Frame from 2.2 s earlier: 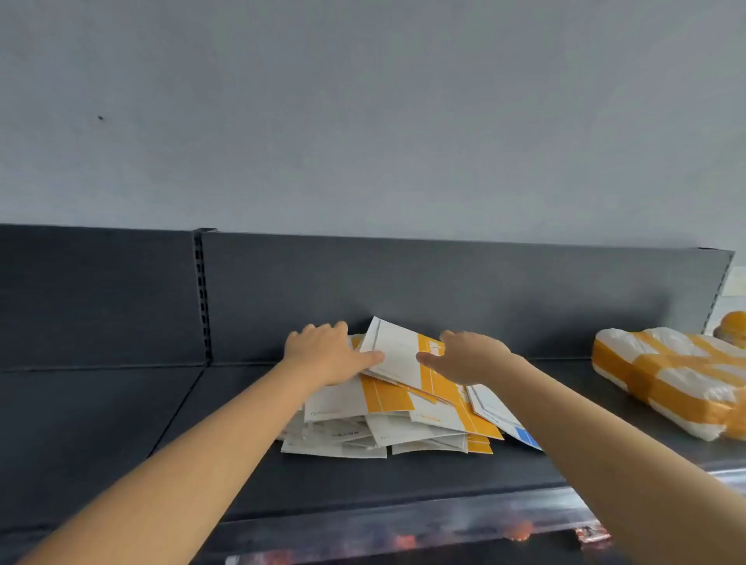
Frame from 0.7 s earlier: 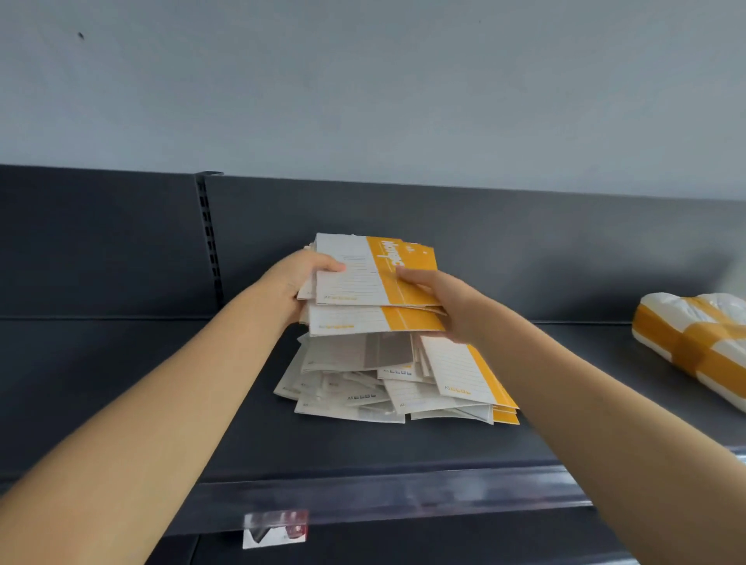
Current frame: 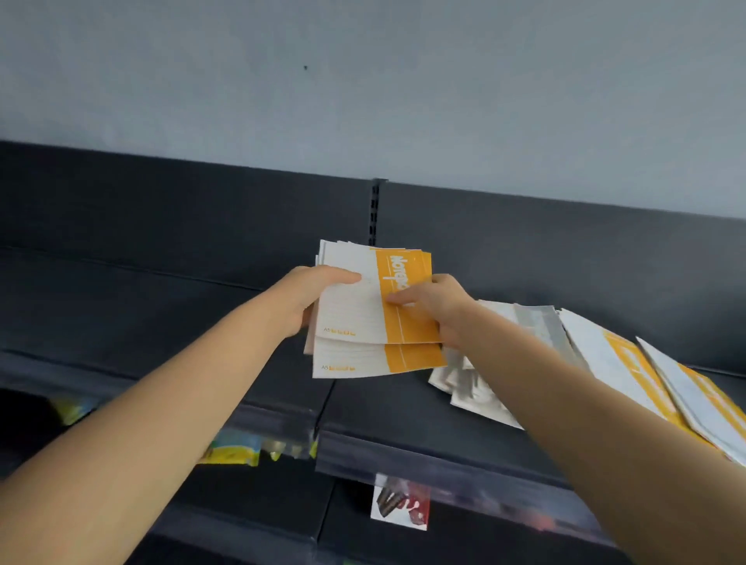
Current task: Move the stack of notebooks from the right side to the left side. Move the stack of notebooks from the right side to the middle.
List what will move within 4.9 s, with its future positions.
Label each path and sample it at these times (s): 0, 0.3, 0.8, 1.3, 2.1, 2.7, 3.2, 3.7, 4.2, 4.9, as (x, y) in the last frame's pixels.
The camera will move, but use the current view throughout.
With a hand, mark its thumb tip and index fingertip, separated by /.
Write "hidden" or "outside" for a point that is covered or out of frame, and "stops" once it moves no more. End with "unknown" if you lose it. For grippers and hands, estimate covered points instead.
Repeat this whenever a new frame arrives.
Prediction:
white and orange notebook stack: (373, 310) (205, 305) (48, 296) (34, 286) (10, 270) outside stops
left hand: (359, 282)/(357, 281) (184, 267)/(194, 272) (24, 257)/(38, 267) (35, 248)/(44, 261) (7, 241)/(17, 248) outside outside/(10, 229) (81, 259)/(103, 252) (291, 312)/(296, 291) (562, 322)/(526, 304)
right hand: (376, 297)/(404, 284) (198, 291)/(248, 278) (46, 265)/(110, 264) (47, 256)/(77, 265) outside/(42, 251) outside/(14, 256) outside/(22, 240) (83, 265)/(148, 263) (312, 325)/(372, 320) (578, 337)/(636, 355)

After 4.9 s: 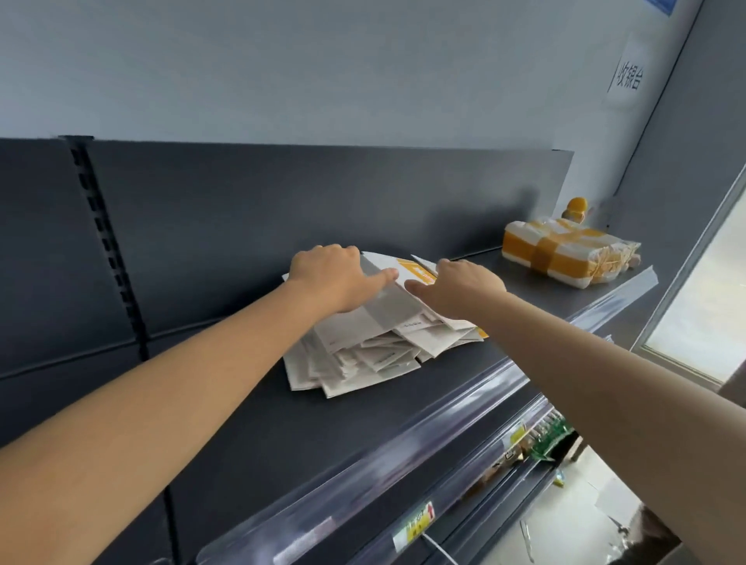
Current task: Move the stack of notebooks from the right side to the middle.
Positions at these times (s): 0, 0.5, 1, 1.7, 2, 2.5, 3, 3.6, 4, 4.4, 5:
orange and blue notebook stack: (422, 268) (422, 268) (489, 276) (484, 287) (476, 291) (469, 272) (417, 291) (349, 268) (170, 349) outside hidden
left hand: (394, 270)/(348, 262) (406, 256)/(368, 263) (412, 255)/(371, 263) (447, 263)/(424, 258) (448, 273)/(401, 266) (390, 254)/(339, 252) (380, 254)/(352, 256) (306, 251)/(300, 259) (130, 336)/(127, 350) outside unknown
right hand: (405, 277)/(439, 273) (462, 259)/(472, 257) (437, 272)/(456, 283) (428, 264)/(439, 282) (425, 271)/(438, 274) (435, 249)/(444, 249) (389, 268)/(400, 259) (343, 252)/(345, 240) (188, 318)/(190, 298) outside unknown

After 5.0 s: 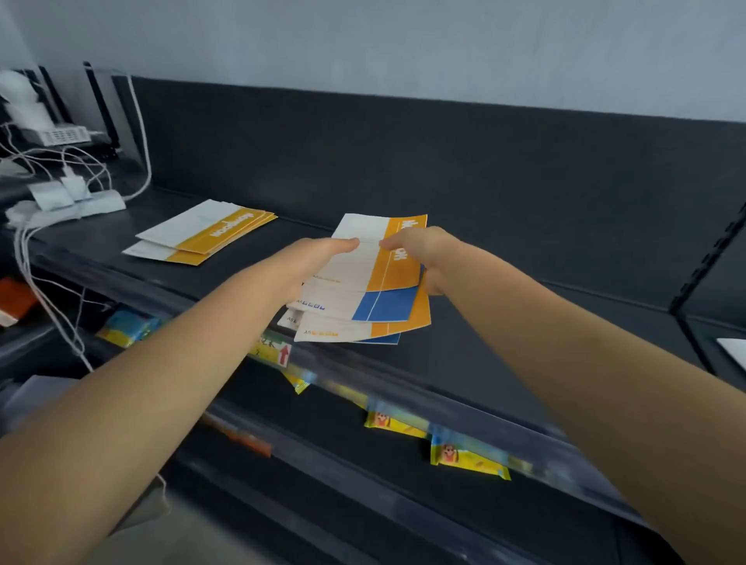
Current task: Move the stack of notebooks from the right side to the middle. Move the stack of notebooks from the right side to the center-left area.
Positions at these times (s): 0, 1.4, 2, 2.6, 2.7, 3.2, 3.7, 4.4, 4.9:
orange and blue notebook stack: (364, 280) (286, 260) stops
left hand: (367, 236)/(346, 246) (298, 239)/(303, 218) (569, 328)/(551, 284) outside outside outside outside outside outside
right hand: (374, 247)/(389, 246) (334, 233)/(344, 245) (610, 334)/(682, 344) outside outside outside outside outside outside

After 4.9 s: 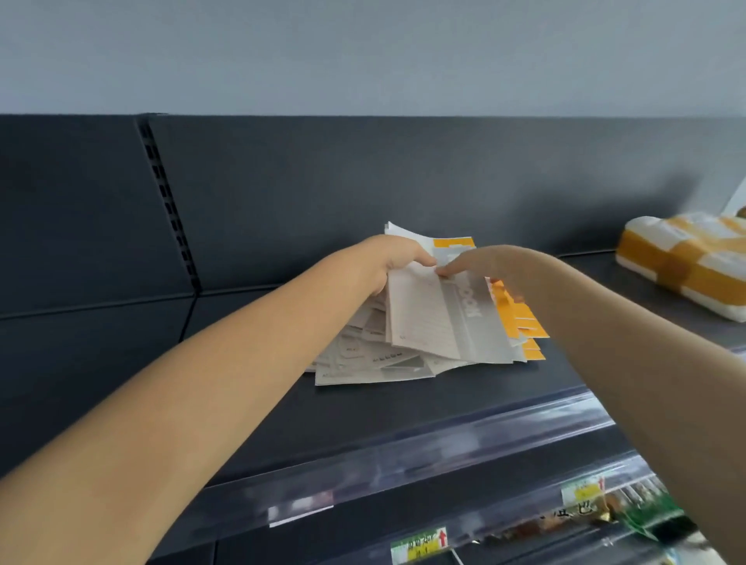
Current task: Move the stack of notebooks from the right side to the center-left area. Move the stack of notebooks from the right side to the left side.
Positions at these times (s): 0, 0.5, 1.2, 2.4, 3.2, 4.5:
grey-topped notebook stack: (443, 305) (465, 296) (369, 280) outside outside outside
left hand: (435, 261)/(409, 258) (453, 249)/(400, 236) (352, 227)/(336, 237) outside outside (99, 368)/(119, 334)
right hand: (437, 265)/(462, 260) (444, 262)/(469, 261) (361, 248)/(382, 242) outside outside (163, 403)/(196, 406)

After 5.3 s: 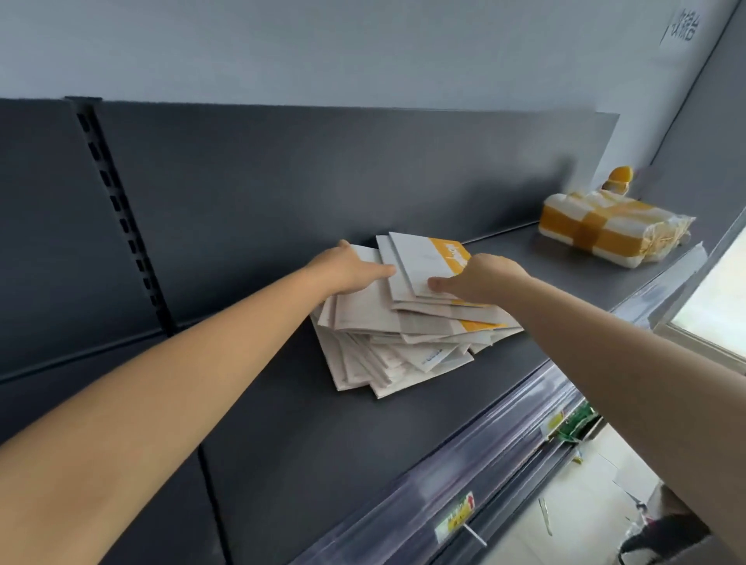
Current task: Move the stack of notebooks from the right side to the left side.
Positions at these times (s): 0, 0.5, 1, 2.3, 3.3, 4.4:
white and orange notebook stack: (420, 280) (445, 279) (440, 277) (428, 224) (54, 445) hidden
left hand: (395, 263)/(339, 240) (409, 252)/(384, 255) (442, 264)/(418, 260) (444, 202)/(414, 191) outside unknown
right hand: (428, 276)/(467, 280) (441, 272)/(462, 267) (426, 263)/(428, 265) (440, 199)/(464, 190) (33, 435)/(73, 400) unknown

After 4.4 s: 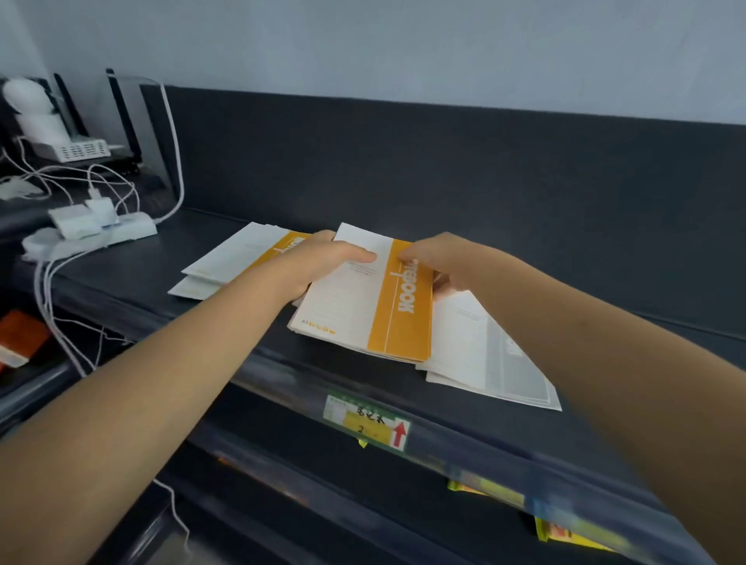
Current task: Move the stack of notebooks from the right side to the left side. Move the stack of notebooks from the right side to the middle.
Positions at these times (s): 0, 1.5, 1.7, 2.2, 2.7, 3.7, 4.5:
white and orange notebook stack: (371, 294) (305, 268) (305, 268) hidden hidden hidden hidden
left hand: (375, 260)/(369, 256) (430, 286)/(431, 257) (608, 371)/(594, 318) outside outside outside outside
right hand: (402, 261)/(407, 265) (504, 290)/(536, 272) (691, 379)/outside outside outside outside outside

